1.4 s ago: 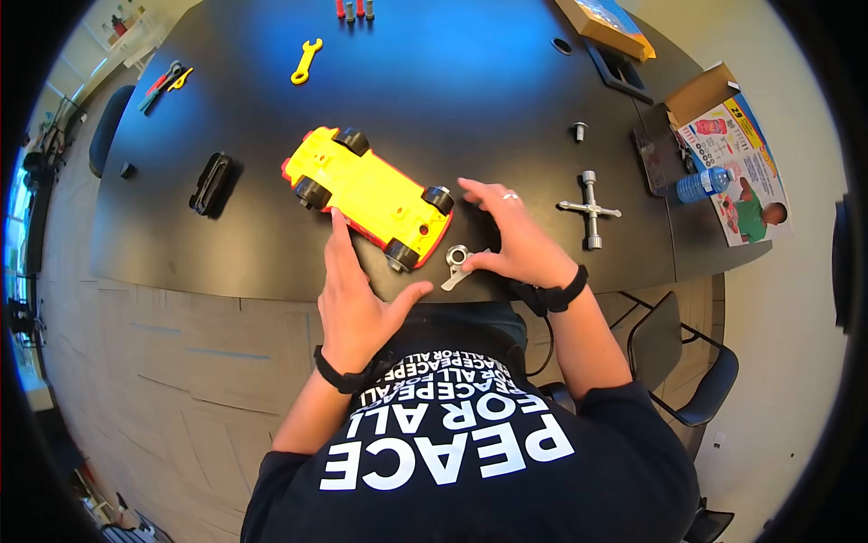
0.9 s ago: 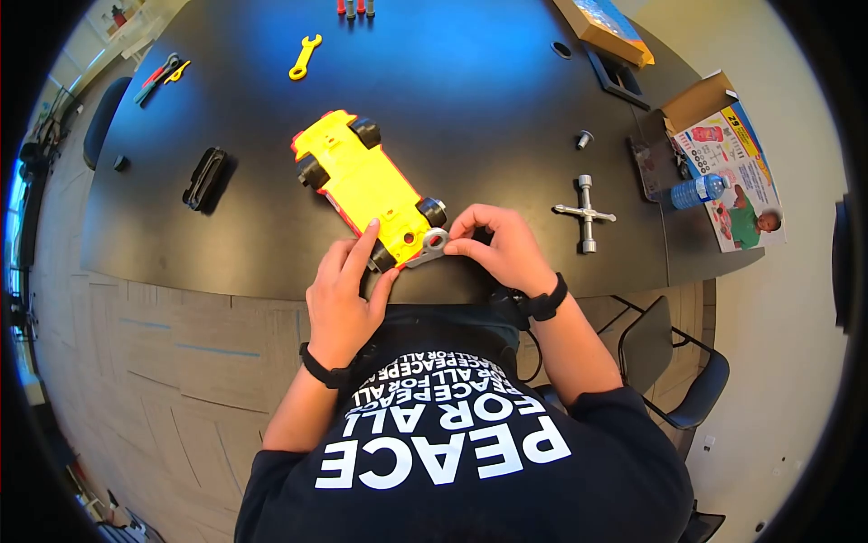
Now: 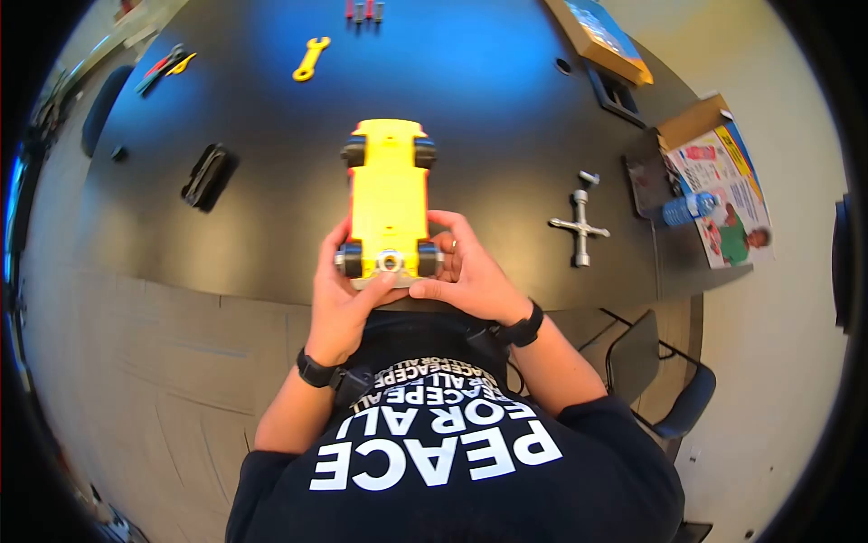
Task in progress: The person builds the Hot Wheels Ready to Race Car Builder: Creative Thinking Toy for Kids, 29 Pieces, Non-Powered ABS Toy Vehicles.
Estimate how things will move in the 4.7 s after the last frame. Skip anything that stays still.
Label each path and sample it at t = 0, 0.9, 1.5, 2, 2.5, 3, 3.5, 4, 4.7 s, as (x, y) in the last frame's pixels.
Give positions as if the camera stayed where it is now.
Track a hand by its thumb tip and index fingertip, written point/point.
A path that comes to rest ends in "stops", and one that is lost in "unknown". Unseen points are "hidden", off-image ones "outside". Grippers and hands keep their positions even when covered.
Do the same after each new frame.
red and yellow toy car: (388, 198) (386, 194) (386, 193) (387, 194) (387, 195) (387, 190) (386, 191) (353, 168) (428, 146)
silver plastic screw: (589, 178) (458, 210) (389, 262) (395, 259) (383, 268) (377, 272) (377, 275) hidden hidden
gray cross wrench: (580, 228) (580, 228) (580, 228) (579, 218) (518, 196) (400, 258) (403, 257) (600, 210) (593, 210)
left hand: (391, 270)/(358, 214) (392, 266)/(350, 205) (394, 266)/(351, 204) (398, 271)/(353, 206) (387, 269)/(349, 204) (352, 260)/(350, 204) (353, 256)/(351, 204) (345, 227)/(312, 170) (354, 162)/(393, 152)
right hand: (410, 285)/(421, 214) (475, 221)/(465, 190) (405, 268)/(386, 241) (591, 216)/(591, 203) (542, 187)/(544, 174) (430, 257)/(429, 244) (418, 251)/(441, 230) (615, 212)/(606, 212) (601, 222)/(600, 219)

